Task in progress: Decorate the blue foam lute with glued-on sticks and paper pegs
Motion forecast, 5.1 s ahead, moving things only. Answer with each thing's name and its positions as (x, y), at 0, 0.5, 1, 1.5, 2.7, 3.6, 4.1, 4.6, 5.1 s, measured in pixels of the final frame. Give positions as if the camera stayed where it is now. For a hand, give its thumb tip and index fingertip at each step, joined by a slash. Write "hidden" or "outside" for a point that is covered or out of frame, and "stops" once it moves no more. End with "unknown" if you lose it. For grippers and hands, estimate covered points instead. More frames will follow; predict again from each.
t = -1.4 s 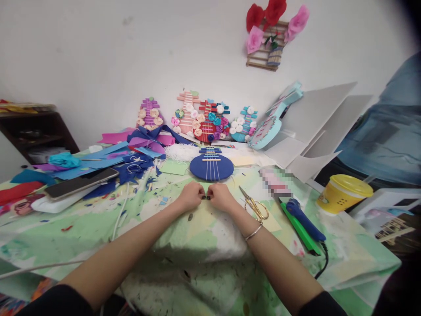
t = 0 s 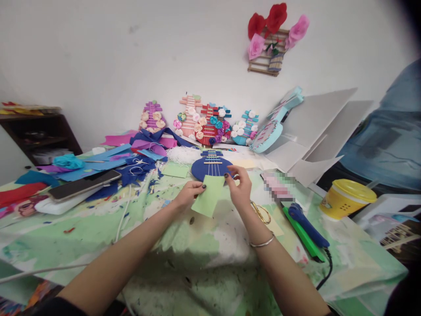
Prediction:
light green paper sheet: (209, 196) (212, 213) (206, 206) (207, 209) (206, 209) (206, 210) (204, 211) (208, 208) (210, 207)
left hand: (210, 188)/(207, 194) (216, 202)/(208, 207) (208, 195)/(207, 200) (207, 195)/(208, 200) (205, 196)/(206, 199) (206, 198)/(208, 200) (202, 195)/(206, 199) (206, 196)/(209, 196) (209, 196)/(209, 196)
right hand: (229, 173)/(227, 168) (217, 192)/(219, 199) (216, 195)/(214, 197) (216, 199)/(212, 197) (218, 201)/(206, 200) (215, 200)/(209, 202) (212, 200)/(214, 208) (215, 197)/(212, 198) (214, 195)/(211, 198)

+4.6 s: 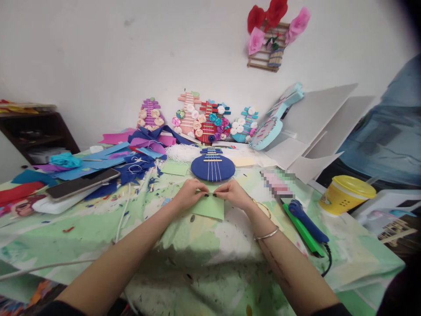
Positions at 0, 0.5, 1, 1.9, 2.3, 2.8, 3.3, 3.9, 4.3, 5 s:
light green paper sheet: (209, 205) (210, 204) (212, 203) (212, 207) (213, 201) (214, 199) (212, 198) (211, 199) (211, 204) (215, 212)
left hand: (206, 194)/(209, 194) (209, 194)/(209, 194) (210, 192)/(209, 193) (204, 191)/(208, 195) (206, 187)/(209, 188) (206, 187)/(208, 187) (205, 185)/(207, 184) (204, 186)/(204, 190) (205, 187)/(206, 190) (212, 191)/(211, 194)

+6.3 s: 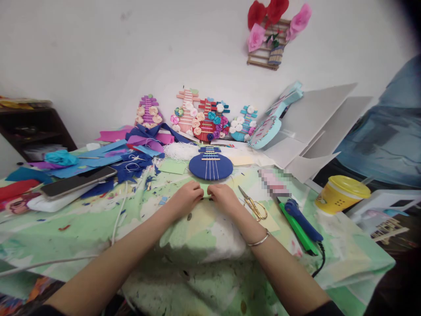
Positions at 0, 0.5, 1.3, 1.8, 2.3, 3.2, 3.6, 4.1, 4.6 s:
left hand: (202, 195)/(201, 200) (196, 196)/(198, 199) (199, 200)/(201, 203) (198, 197)/(202, 200) (200, 200)/(196, 196) (188, 197)/(193, 200) (188, 197)/(192, 200) (193, 199)/(196, 201) (190, 198)/(194, 201)
right hand: (215, 196)/(209, 197) (217, 195)/(211, 198) (216, 197)/(211, 198) (216, 198)/(214, 199) (213, 194)/(217, 190) (214, 198)/(211, 197) (205, 197)/(201, 200) stops

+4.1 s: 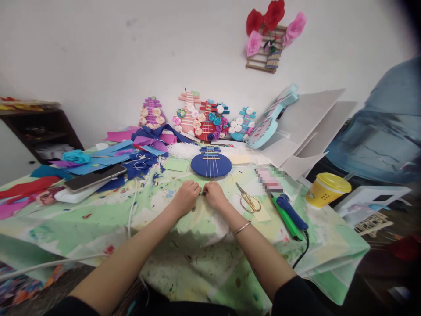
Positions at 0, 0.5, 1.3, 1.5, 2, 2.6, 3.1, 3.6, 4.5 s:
light green paper sheet: (201, 186) (200, 188) (200, 186) (203, 187) (208, 187) (210, 187) (208, 186) stops
left hand: (195, 194)/(198, 195) (192, 193)/(196, 195) (195, 196)/(191, 190) (194, 198)/(190, 191) (198, 190)/(201, 183) (203, 195)/(204, 197) (201, 198)/(202, 199) (203, 195)/(204, 196) (202, 191)/(200, 196)
right hand: (207, 191)/(204, 193) (207, 193)/(204, 194) (206, 194)/(212, 186) (207, 190)/(214, 183) (212, 194)/(213, 188) (222, 194)/(216, 193) (218, 191)/(220, 187) (219, 194)/(214, 193) (210, 192)/(209, 192)

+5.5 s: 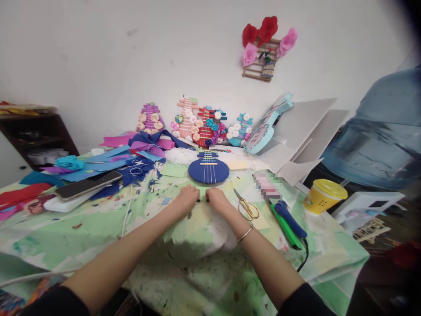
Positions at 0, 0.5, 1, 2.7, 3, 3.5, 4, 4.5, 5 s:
right hand: (211, 199)/(208, 199) (206, 196)/(206, 193) (210, 201)/(218, 189) unknown

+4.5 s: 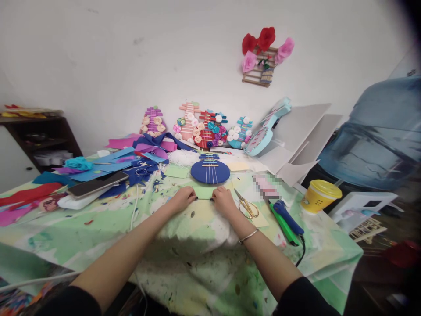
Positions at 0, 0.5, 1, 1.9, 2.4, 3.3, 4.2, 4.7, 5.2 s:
right hand: (214, 197)/(214, 198) (215, 196)/(217, 196) (212, 198)/(220, 188) (210, 198)/(209, 201) (210, 198)/(210, 199) (213, 194)/(213, 196) stops

